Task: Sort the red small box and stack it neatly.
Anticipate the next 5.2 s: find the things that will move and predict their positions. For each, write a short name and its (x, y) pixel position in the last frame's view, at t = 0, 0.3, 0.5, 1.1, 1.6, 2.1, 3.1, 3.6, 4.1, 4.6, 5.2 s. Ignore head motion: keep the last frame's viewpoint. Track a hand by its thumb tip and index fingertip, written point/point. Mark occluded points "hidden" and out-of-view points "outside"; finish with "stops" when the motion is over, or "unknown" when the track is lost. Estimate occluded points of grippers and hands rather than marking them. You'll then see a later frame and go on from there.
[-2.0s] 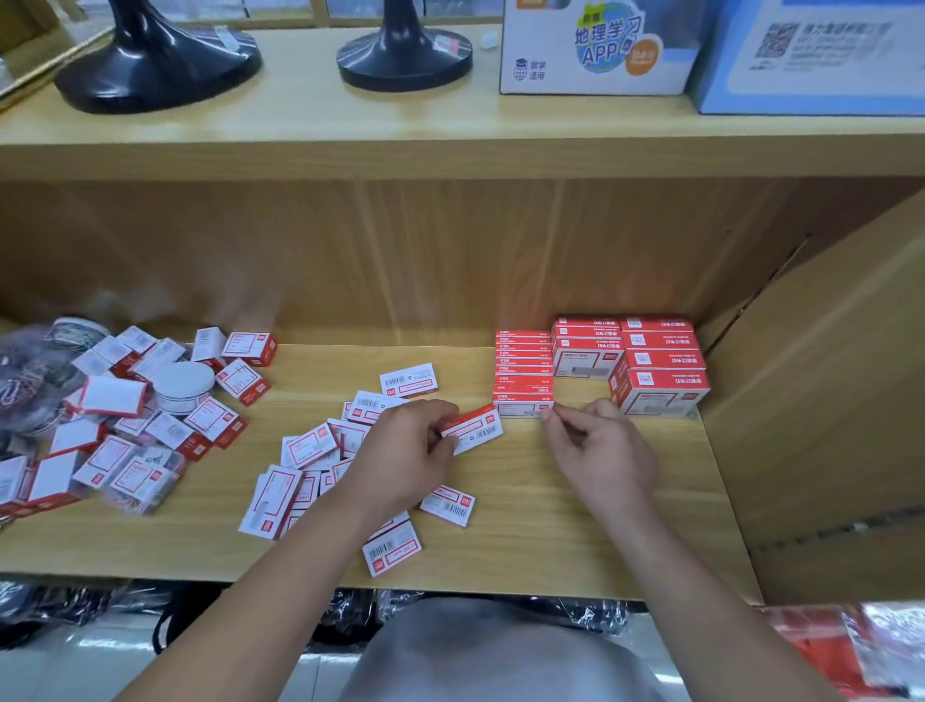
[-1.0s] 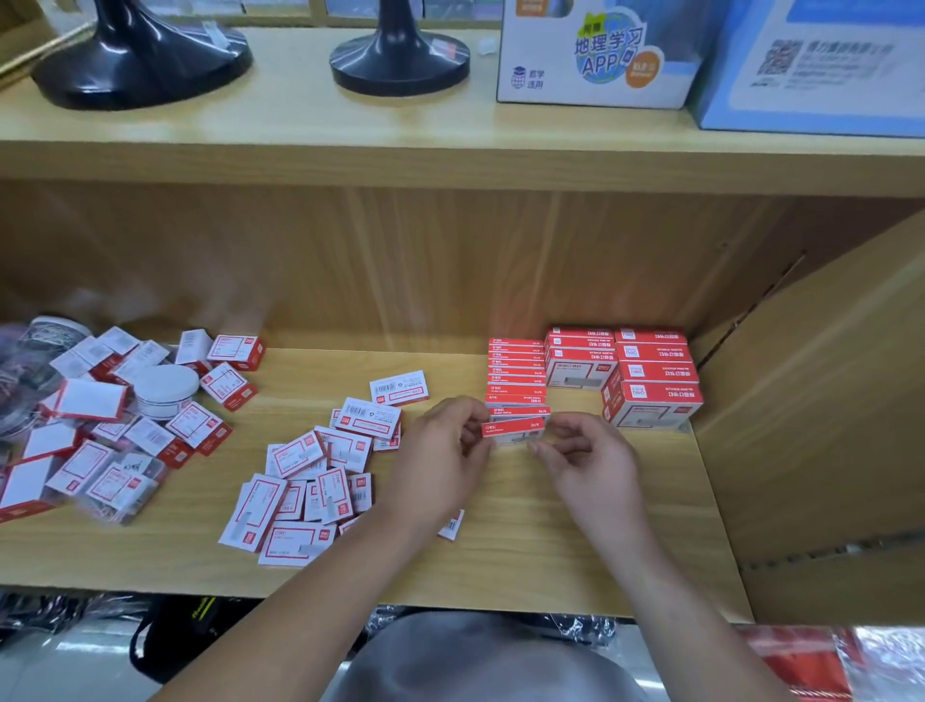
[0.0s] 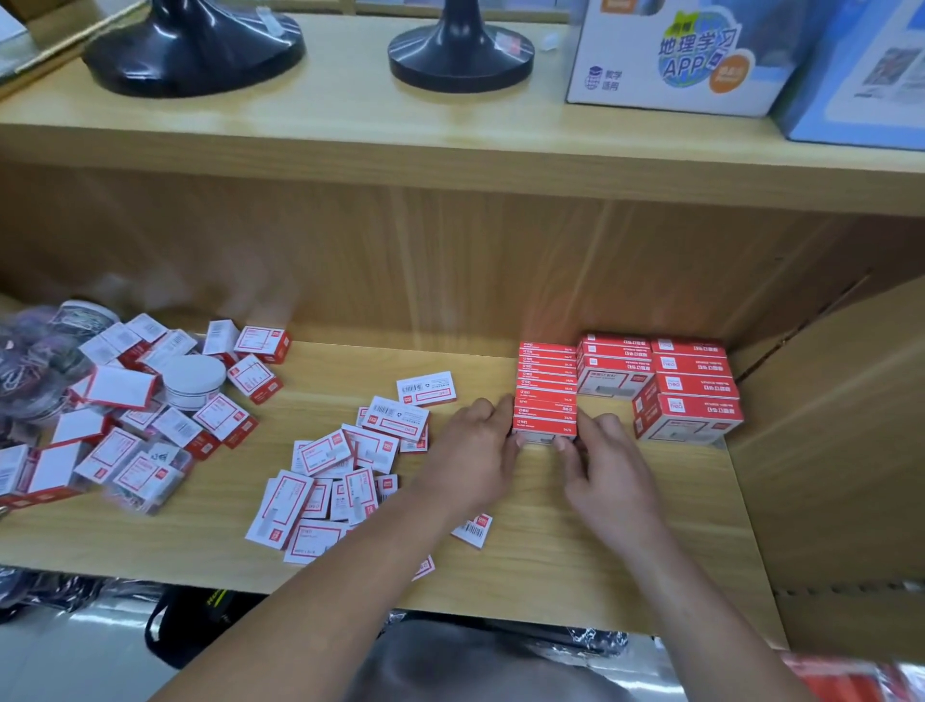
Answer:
red and white staple box: (426, 388) (426, 388) (430, 386) (471, 404) (491, 451) (537, 460) (546, 442) stops
mini red and white box: (473, 530) (473, 530) (473, 530) (473, 530) (473, 530) (473, 530) (473, 530) (467, 512) (511, 505) (531, 491) (557, 501)
mini red and white box: (423, 567) (423, 567) (423, 567) (423, 567) (423, 567) (423, 567) (423, 567) (412, 560) (435, 539) (465, 492) (468, 505)
left hand: (520, 433)/(515, 398) (485, 436)/(496, 433) (424, 400)/(399, 400) (437, 404)/(453, 389) (472, 450)/(472, 398) (509, 485)/(519, 439) (479, 443)/(492, 447) (397, 572)/(392, 507) (430, 550)/(436, 526) (454, 504)/(477, 479) (440, 510)/(476, 493)
right hand: (561, 441)/(560, 422) (576, 456)/(584, 424) (580, 470)/(573, 449) (546, 443)/(528, 445) (533, 451)/(528, 429) (560, 486)/(560, 465) (568, 468)/(572, 447) (444, 523)/(455, 498) (498, 501)/(497, 490) (538, 497)/(545, 466) (552, 507)/(554, 461)

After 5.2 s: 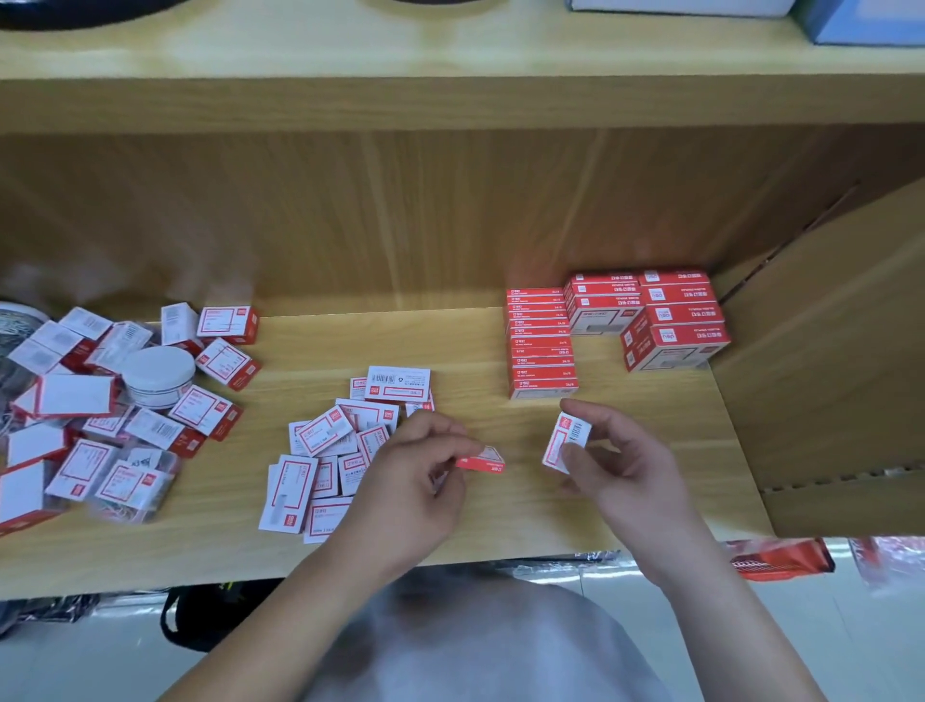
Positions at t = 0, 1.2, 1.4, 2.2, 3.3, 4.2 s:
mini red and white box: (567, 443) (578, 450) (567, 446) (544, 442) (467, 302) (481, 302)
mini red and white box: (480, 460) (489, 470) (496, 467) (527, 455) (471, 313) (481, 313)
left hand: (456, 470)/(490, 449) (493, 486)/(499, 451) (497, 463)/(499, 437) (511, 453)/(509, 431) (460, 325)/(438, 331) (351, 345)/(350, 336)
right hand: (565, 450)/(563, 407) (592, 469)/(579, 421) (574, 448)/(576, 410) (548, 466)/(539, 415) (536, 338)/(523, 325) (443, 411)/(428, 384)

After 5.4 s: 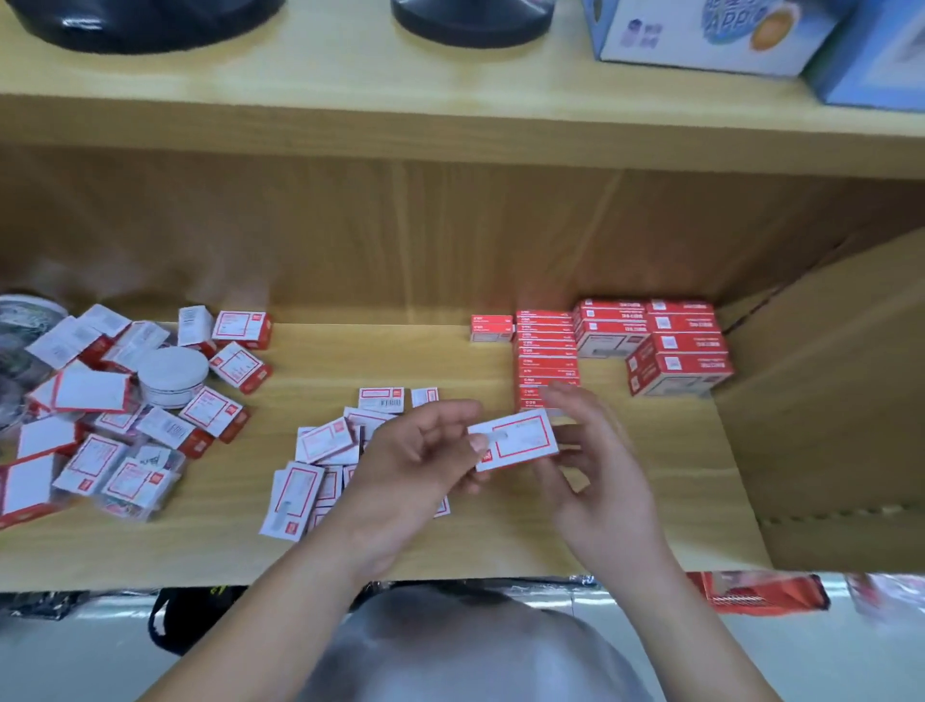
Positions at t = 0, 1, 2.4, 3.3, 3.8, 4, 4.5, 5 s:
red and white staple box: (513, 439) (566, 468) (546, 445) (556, 420) stops
red and white staple box: (293, 501) (293, 501) (483, 461) (524, 452) (545, 445) (551, 439) (553, 426) (552, 429)
left hand: (478, 441)/(482, 413) (546, 483)/(554, 454) (462, 474)/(470, 449) (528, 464)/(534, 440) (527, 455)/(530, 434) (528, 447)/(515, 430) (528, 433)/(509, 440) (486, 483)/(485, 465)
right hand: (540, 461)/(533, 411) (557, 463)/(581, 431) (554, 452)/(570, 437) (565, 428)/(580, 398) (594, 447)/(586, 408) (567, 455)/(583, 403) (570, 437)/(568, 404) (583, 451)/(591, 419)

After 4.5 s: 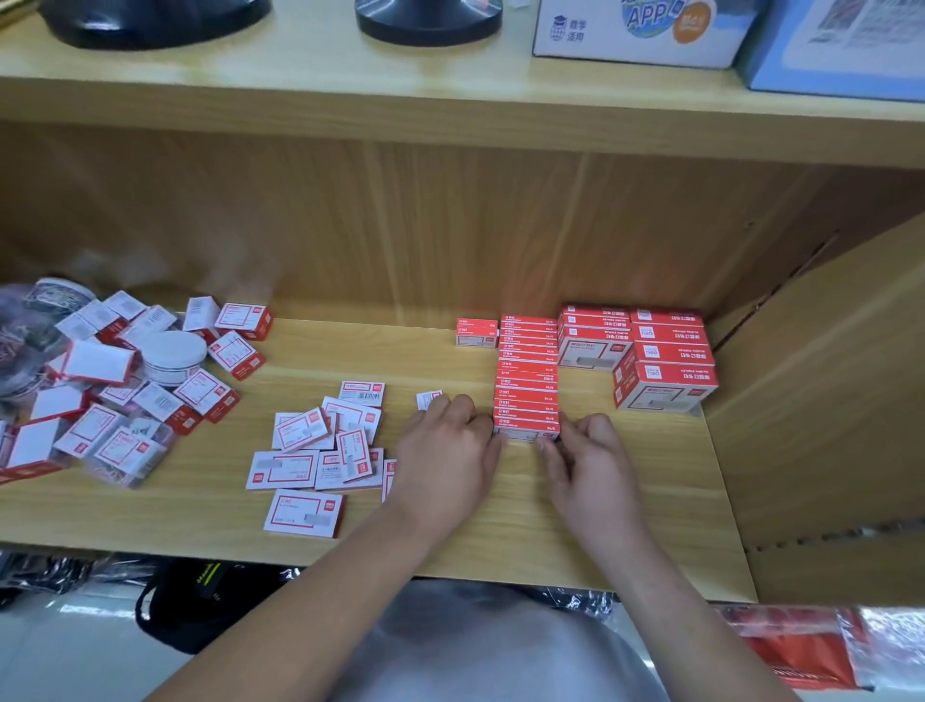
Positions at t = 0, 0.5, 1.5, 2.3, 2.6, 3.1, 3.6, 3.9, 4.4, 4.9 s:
mini red and white box: (389, 479) (393, 477) (400, 472) (394, 446) hidden hidden hidden hidden hidden hidden
red and white staple box: (303, 512) (303, 512) (310, 511) (308, 509) (298, 491) (288, 461) (333, 458) (378, 462) (502, 457) (517, 445)
red and white staple box: (345, 472) (345, 472) (345, 472) (350, 466) (364, 458) (365, 435) (375, 462) (447, 472) (550, 488) (523, 462)
left hand: (498, 432)/(481, 440) (444, 474)/(445, 457) (276, 521)/(275, 495) (285, 538)/(279, 489) (283, 515)/(269, 478) (276, 475)/(260, 442) (321, 472)/(313, 436) (365, 476)/(361, 440) (489, 465)/(486, 444) (486, 483)/(476, 453)
right hand: (543, 442)/(544, 408) (556, 456)/(567, 426) (387, 494)/(408, 449) (348, 488)/(369, 447) (353, 485)/(373, 446) (365, 459)/(377, 428) (392, 475)/(388, 469) (451, 491)/(480, 443) (556, 509)/(564, 483) (533, 477)/(559, 456)

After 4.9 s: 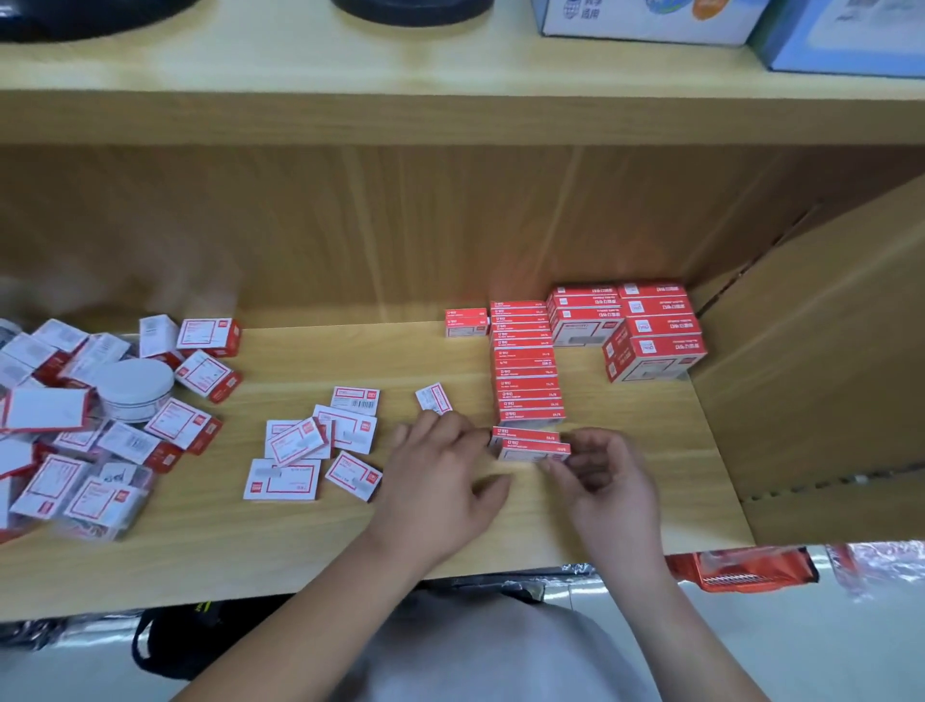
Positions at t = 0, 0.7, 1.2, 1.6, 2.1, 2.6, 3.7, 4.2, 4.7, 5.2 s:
mini red and white box: hidden hidden (451, 468) (442, 482) (385, 474) stops
red and white staple box: (282, 479) (282, 479) (282, 479) (289, 479) (283, 509) (272, 500) (424, 357) (447, 343) (509, 470) (529, 446)
mini red and white box: (296, 441) (296, 441) (296, 441) (296, 441) (292, 467) (273, 480) hidden hidden (293, 498) (293, 498)
red and white staple box: (345, 428) (345, 428) (345, 428) (345, 428) (345, 428) (340, 426) (515, 344) (535, 334) (574, 407) (562, 474)
left hand: (501, 477)/(486, 448) (508, 440)/(485, 429) (444, 473)/(452, 453) (298, 497)/(269, 451) (274, 535)/(266, 463) (262, 513)/(257, 476) (420, 363)/(418, 355) (440, 356)/(429, 348) (501, 490)/(500, 473) (518, 453)/(491, 452)
right hand: (545, 464)/(568, 440) (546, 445)/(548, 412) (561, 462)/(569, 424) (411, 516)/(433, 456) (361, 488)/(350, 448) (346, 443)/(363, 432) (508, 340)/(513, 327) (535, 336)/(543, 313) (581, 398)/(570, 381) (576, 483)/(584, 460)

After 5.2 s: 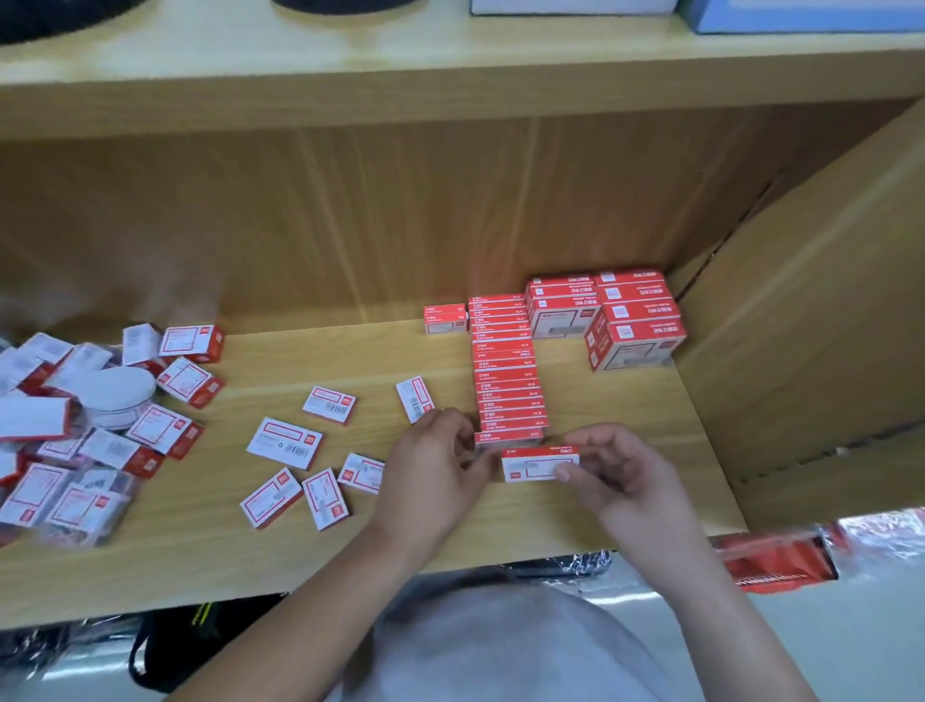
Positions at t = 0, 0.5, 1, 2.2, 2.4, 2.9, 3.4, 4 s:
red and white staple box: (541, 463) (527, 460) (535, 464) (514, 448) stops
left hand: (498, 445)/(471, 445) (471, 470)/(475, 436) (479, 455)/(473, 453) (487, 457)/(483, 428) (490, 457)/(473, 427) (459, 507)/(465, 461) (275, 460)/(255, 433) (256, 445)/(238, 425)
right hand: (555, 471)/(562, 447) (546, 460)/(552, 444) (534, 465)/(534, 441) (545, 458)/(541, 436) (543, 456)/(538, 430) (564, 470)/(559, 469) (323, 513)/(335, 475) (331, 446)/(335, 423)

